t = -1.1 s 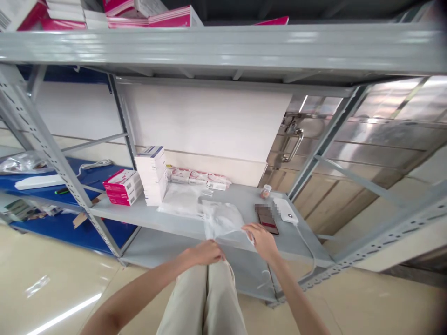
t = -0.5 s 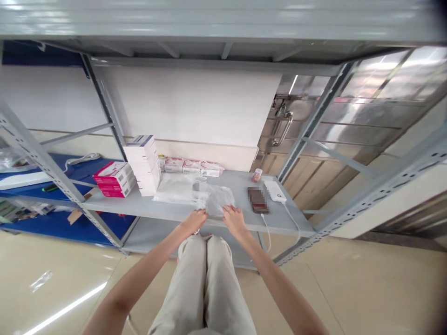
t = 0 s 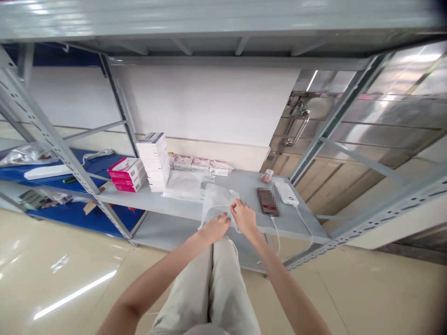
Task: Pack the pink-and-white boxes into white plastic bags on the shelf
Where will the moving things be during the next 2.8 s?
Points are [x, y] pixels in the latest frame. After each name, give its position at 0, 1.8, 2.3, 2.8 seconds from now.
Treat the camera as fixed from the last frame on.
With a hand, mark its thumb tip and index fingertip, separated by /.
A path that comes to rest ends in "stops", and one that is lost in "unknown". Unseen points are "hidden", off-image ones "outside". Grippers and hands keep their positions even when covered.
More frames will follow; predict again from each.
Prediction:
white plastic bag: [217, 205] [233, 196] [240, 203] [235, 199]
left hand: [221, 224]/[224, 221] [228, 204]/[234, 191] unknown
right hand: [233, 206]/[233, 207] [256, 207]/[247, 214] [266, 199]/[262, 206] [225, 206]/[223, 202]

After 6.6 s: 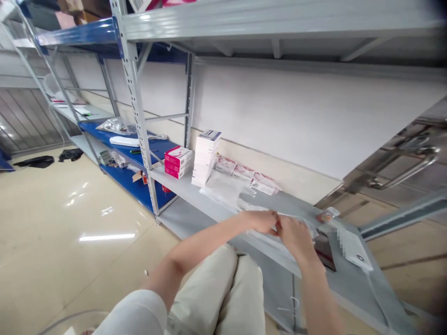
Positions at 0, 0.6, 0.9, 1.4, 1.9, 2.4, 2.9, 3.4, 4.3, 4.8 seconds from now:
white plastic bag: [279, 230] [272, 226] [272, 226] [272, 226] [272, 226] [272, 226] [272, 226] [272, 226] [277, 218] [272, 221]
pink-and-white box: [179, 154] [178, 153] [177, 153] [168, 157] [187, 230] [314, 228] [289, 221] [282, 217] [276, 222] [275, 216]
left hand: [278, 236]/[278, 231] [182, 166]/[182, 155] [179, 167]/[181, 155] [168, 160]/[164, 156] [182, 226]/[181, 222] [309, 221]/[305, 215] [274, 223]/[285, 214] [268, 221]/[281, 214] [249, 194]/[253, 199] [242, 200]/[246, 204]
right hand: [280, 221]/[274, 224] [198, 191]/[189, 191] [196, 206]/[187, 207] [189, 197]/[181, 189] [194, 249]/[188, 224] [312, 235]/[304, 210] [286, 231]/[283, 215] [280, 227]/[277, 209] [284, 236]/[274, 220] [277, 227]/[272, 212]

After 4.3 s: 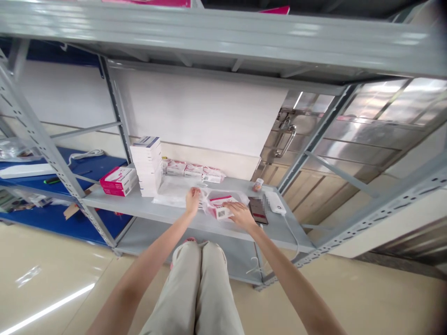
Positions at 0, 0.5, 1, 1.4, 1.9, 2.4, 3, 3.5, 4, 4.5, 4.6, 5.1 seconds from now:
white plastic bag: [223, 203] [221, 207] [217, 202] [216, 198] [224, 197] [225, 204] [233, 213] [233, 213] [231, 217] [231, 216] [232, 217] [232, 219]
pink-and-white box: [222, 207] [220, 203] [217, 201] [215, 197] [220, 199] [224, 211] [230, 218] [232, 216] [231, 220] stops
left hand: [198, 190]/[203, 194] [194, 198]/[199, 200] [216, 223]/[219, 214] [217, 212]/[220, 210] [208, 202]/[213, 201] [202, 182]/[208, 186] [228, 187]/[227, 186] [237, 185]/[239, 191] [245, 195]/[240, 200] [236, 192]/[234, 177] [236, 192]/[233, 178] [239, 202]/[237, 204]
right hand: [231, 216]/[222, 206] [226, 210]/[219, 200] [223, 207]/[218, 199] [222, 204]/[216, 198] [242, 198]/[243, 200] unknown

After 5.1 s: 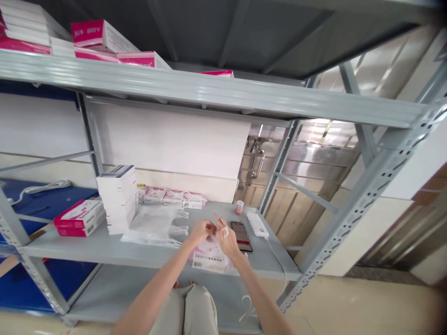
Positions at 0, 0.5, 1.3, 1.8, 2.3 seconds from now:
left hand: [218, 231]/[216, 234] [210, 225]/[210, 224] [217, 243]/[215, 242] [210, 237]/[207, 235] [207, 231]/[209, 229]
right hand: [217, 226]/[211, 215] [218, 225]/[213, 230] [220, 224]/[220, 233] [215, 233]/[211, 241] [220, 239]/[208, 235]

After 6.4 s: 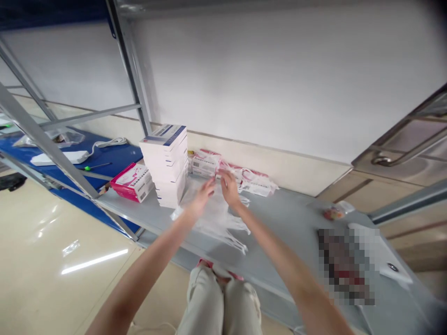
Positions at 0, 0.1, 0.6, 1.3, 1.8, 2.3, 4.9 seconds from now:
white plastic bag: [208, 216] [208, 216] [211, 234] [265, 304] outside outside [283, 265]
left hand: [220, 193]/[220, 184] [225, 218]/[227, 202] [214, 243]/[224, 242] [224, 223]/[229, 229] [283, 332]/[303, 325] [271, 311]/[283, 300] [248, 255]/[258, 238]
right hand: [223, 178]/[215, 173] [227, 195]/[215, 191] [234, 216]/[227, 213] [283, 237]/[278, 233] [300, 282]/[297, 276] [302, 287]/[294, 280] [306, 281]/[291, 262]

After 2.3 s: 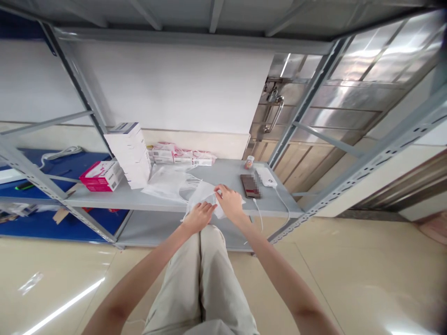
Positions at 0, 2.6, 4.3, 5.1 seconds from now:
white plastic bag: [207, 199] [215, 193] [220, 192] [221, 197]
left hand: [209, 213]/[215, 207] [201, 201]/[207, 190] unknown
right hand: [217, 192]/[215, 192] [229, 198]/[222, 193] [234, 200]/[220, 188] unknown

